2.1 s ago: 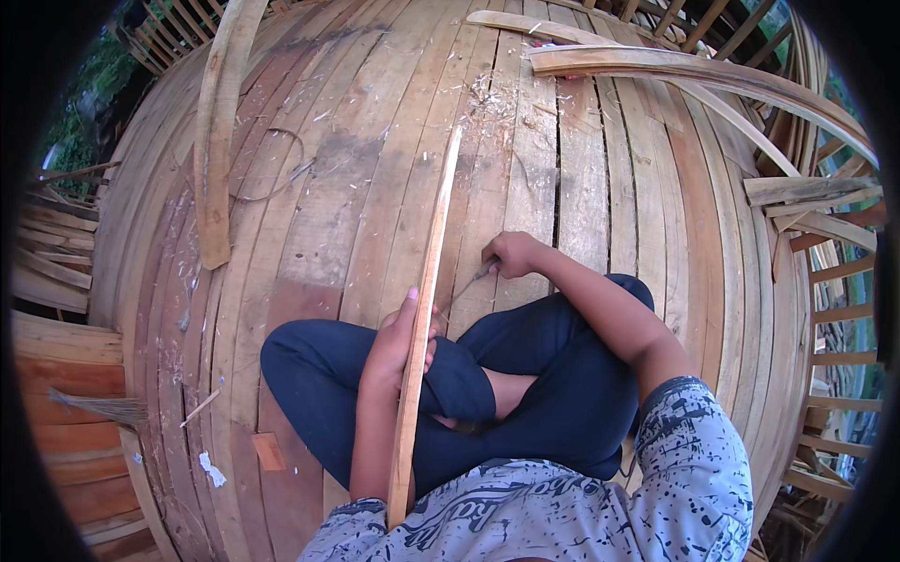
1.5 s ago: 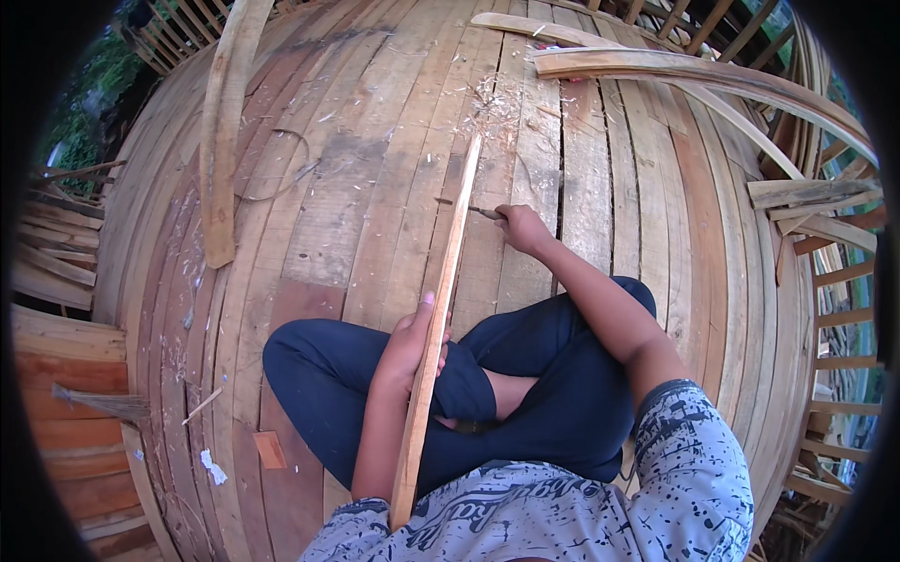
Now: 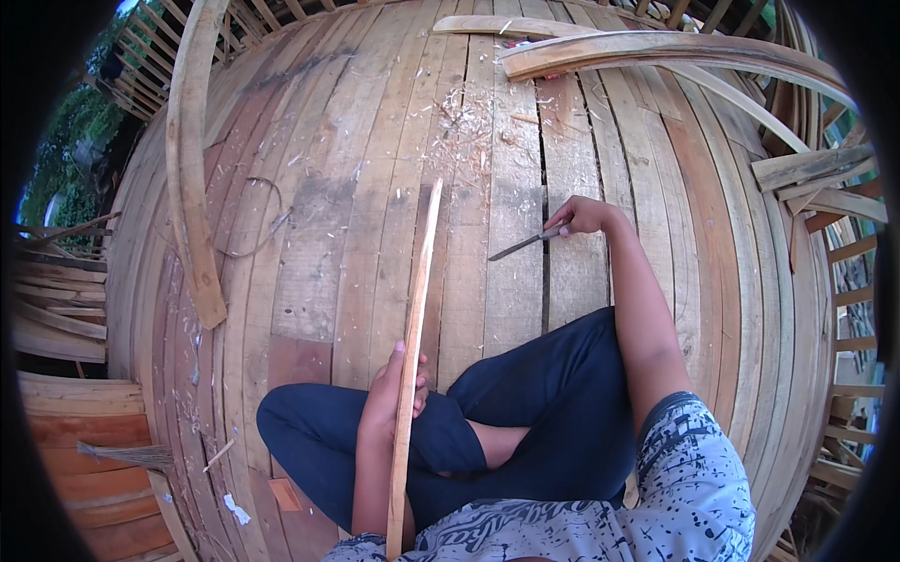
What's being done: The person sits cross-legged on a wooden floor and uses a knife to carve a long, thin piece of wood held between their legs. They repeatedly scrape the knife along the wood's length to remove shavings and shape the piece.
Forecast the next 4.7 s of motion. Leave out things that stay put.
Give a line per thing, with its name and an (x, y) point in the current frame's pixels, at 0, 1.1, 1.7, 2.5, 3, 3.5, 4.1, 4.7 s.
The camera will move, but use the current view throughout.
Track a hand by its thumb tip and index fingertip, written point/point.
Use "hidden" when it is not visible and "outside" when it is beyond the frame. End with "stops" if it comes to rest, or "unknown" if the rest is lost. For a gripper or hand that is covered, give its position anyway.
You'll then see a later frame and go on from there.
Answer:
long thin wooden strip: (412, 351) (392, 343) (384, 341) (374, 339) (380, 342) (387, 340) (386, 342) (367, 339)
carving knife: (532, 240) (479, 237) (465, 273) (433, 292) (421, 285) (420, 274) (451, 194) (449, 195)
left hand: (399, 340)/(425, 363) (379, 336)/(410, 350) (371, 334)/(401, 349) (364, 334)/(393, 347) (368, 334)/(399, 347) (375, 332)/(406, 345) (373, 335)/(404, 349) (354, 332)/(387, 342)
right hand: (568, 233)/(552, 224) (512, 231)/(499, 223) (494, 257)/(480, 250) (467, 269)/(450, 263) (462, 267)/(435, 263) (465, 262)/(435, 256) (483, 218)/(466, 205) (470, 218)/(463, 202)

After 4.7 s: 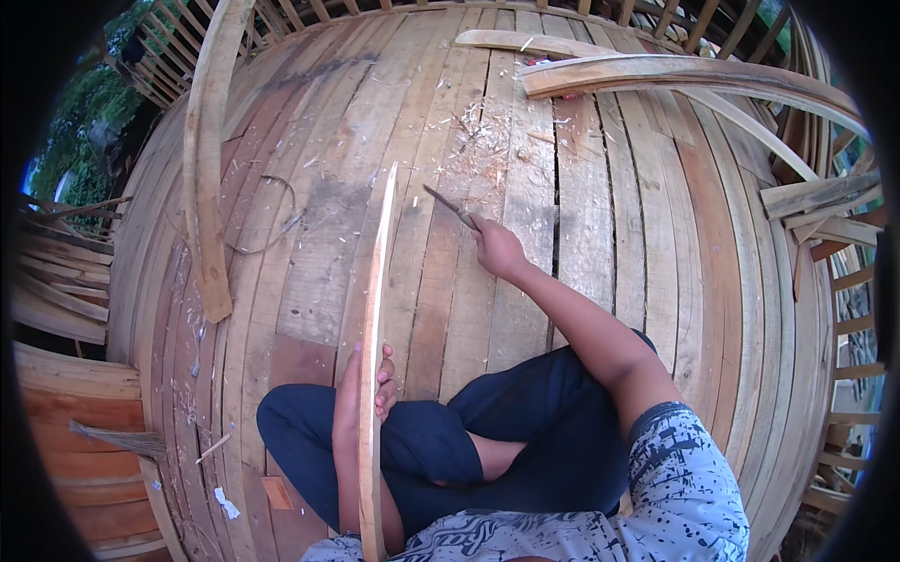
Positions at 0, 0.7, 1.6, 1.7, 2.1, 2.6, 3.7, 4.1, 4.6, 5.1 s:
long thin wooden strip: (370, 348) (373, 349) (391, 364) (405, 361) (420, 378) (431, 380) (433, 369) stops
carving knife: (457, 211) (463, 203) (553, 188) (580, 173) (533, 168) (469, 243) (466, 227) (455, 244) (465, 228) (460, 240)
left hand: (357, 341)/(389, 352) (361, 340)/(392, 351) (379, 350)/(410, 364) (394, 345)/(423, 361) (412, 356)/(437, 378) (423, 358)/(443, 385) stops
right hand: (476, 235)/(470, 218) (478, 223)/(478, 213) (571, 206)/(573, 200) (586, 189)/(590, 190) (532, 186)/(525, 194) (490, 248)/(492, 245) (475, 229)/(495, 244) (466, 244)/(488, 256) (472, 237)/(489, 250) (471, 240)/(492, 258)

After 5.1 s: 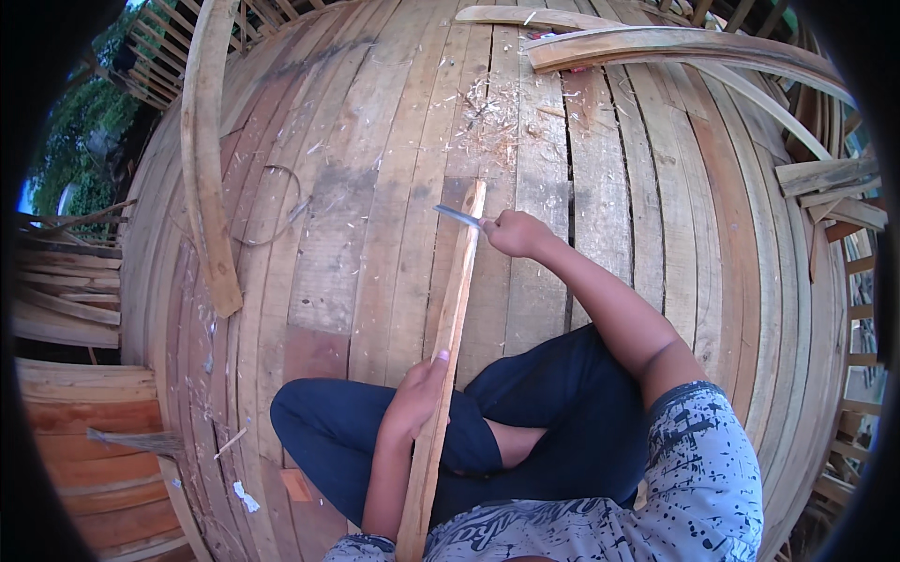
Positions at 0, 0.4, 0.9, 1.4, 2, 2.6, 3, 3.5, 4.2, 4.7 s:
left hand: (444, 350)/(456, 377) (443, 352)/(455, 379) (446, 351)/(456, 376) (437, 346)/(450, 382) (430, 344)/(453, 383) (426, 347)/(450, 384) (428, 348)/(451, 385) (433, 349)/(454, 386) (445, 350)/(456, 385) (447, 349)/(457, 387)

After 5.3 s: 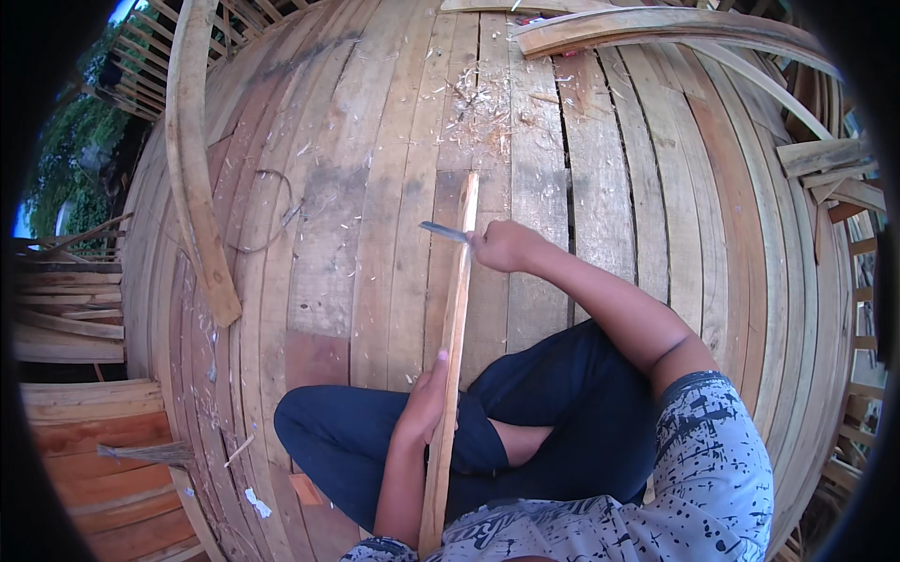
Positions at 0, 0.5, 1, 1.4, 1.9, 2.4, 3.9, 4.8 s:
carving knife: (458, 235) (465, 225) (473, 206) (452, 232) (478, 205) (463, 233) (465, 225) (450, 263)

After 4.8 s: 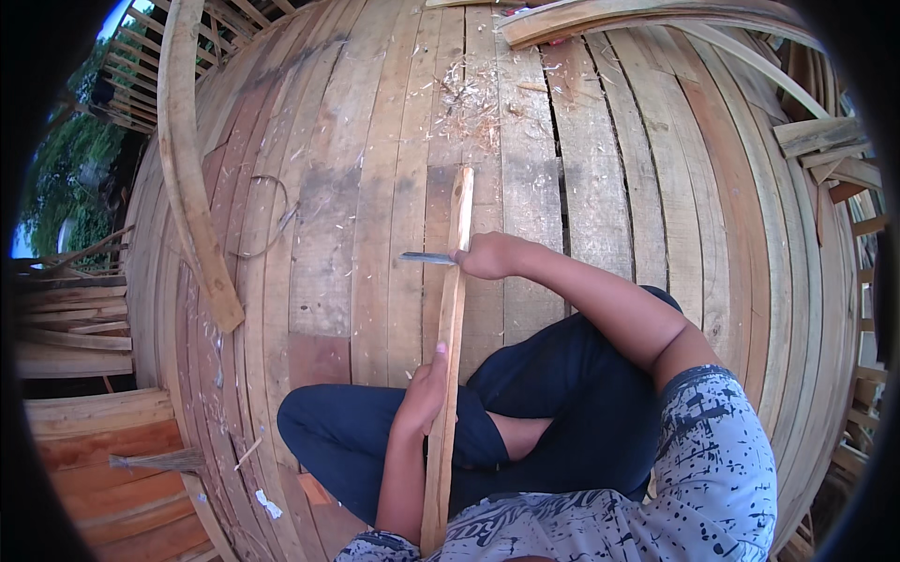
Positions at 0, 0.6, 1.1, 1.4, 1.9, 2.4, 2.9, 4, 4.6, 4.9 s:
carving knife: (443, 259) (455, 238) (448, 235) (449, 234) (450, 229) (460, 215) (461, 211) (449, 238) (452, 242) (457, 231)
right hand: (458, 241)/(477, 245) (473, 225)/(500, 240) (470, 221)/(495, 231) (468, 225)/(489, 232) (470, 219)/(490, 230) (465, 219)/(489, 231) (473, 216)/(495, 225) (467, 237)/(487, 243) (469, 230)/(490, 237) (471, 227)/(491, 237)

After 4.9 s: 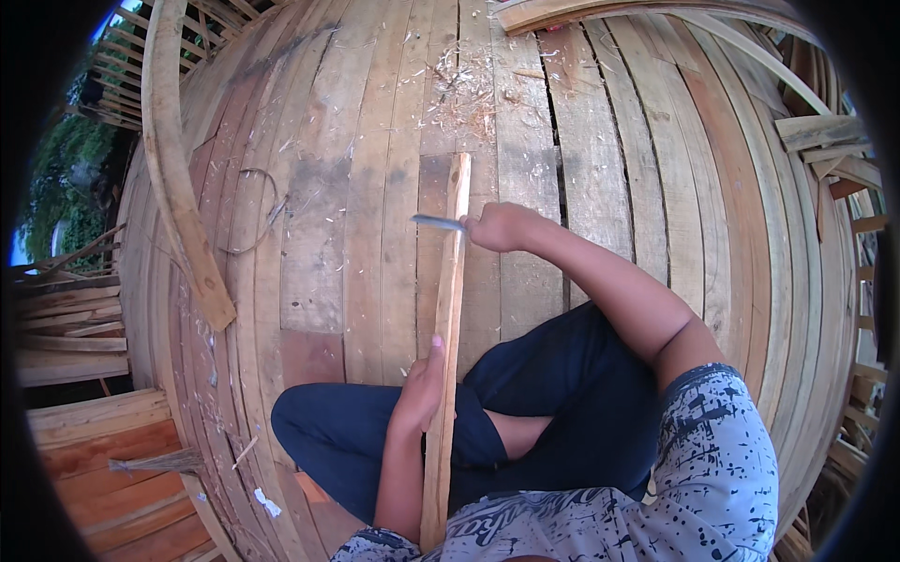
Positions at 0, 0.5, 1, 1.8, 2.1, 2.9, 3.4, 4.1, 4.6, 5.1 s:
long thin wooden strip: (446, 337) (446, 336) (448, 333) (448, 344) (454, 354) (450, 363) (453, 361) (454, 360) (454, 352) (456, 350)
carving knife: (453, 225) (436, 268) (463, 203) (433, 272) (477, 213) (442, 293) (454, 237) (453, 251) (443, 266) (459, 201)
left hand: (433, 335)/(453, 375) (432, 334)/(452, 373) (430, 333)/(451, 370) (433, 335)/(454, 372) (459, 351)/(466, 376) (454, 345)/(461, 367) (459, 348)/(464, 361) (460, 345)/(467, 357) (459, 341)/(465, 353) (460, 336)/(466, 352)
right hand: (467, 220)/(489, 230) (454, 251)/(478, 253) (467, 215)/(493, 229) (452, 252)/(477, 259) (490, 234)/(501, 231) (455, 273)/(486, 288) (473, 222)/(493, 235) (469, 238)/(494, 248) (463, 233)/(489, 245) (478, 191)/(499, 206)

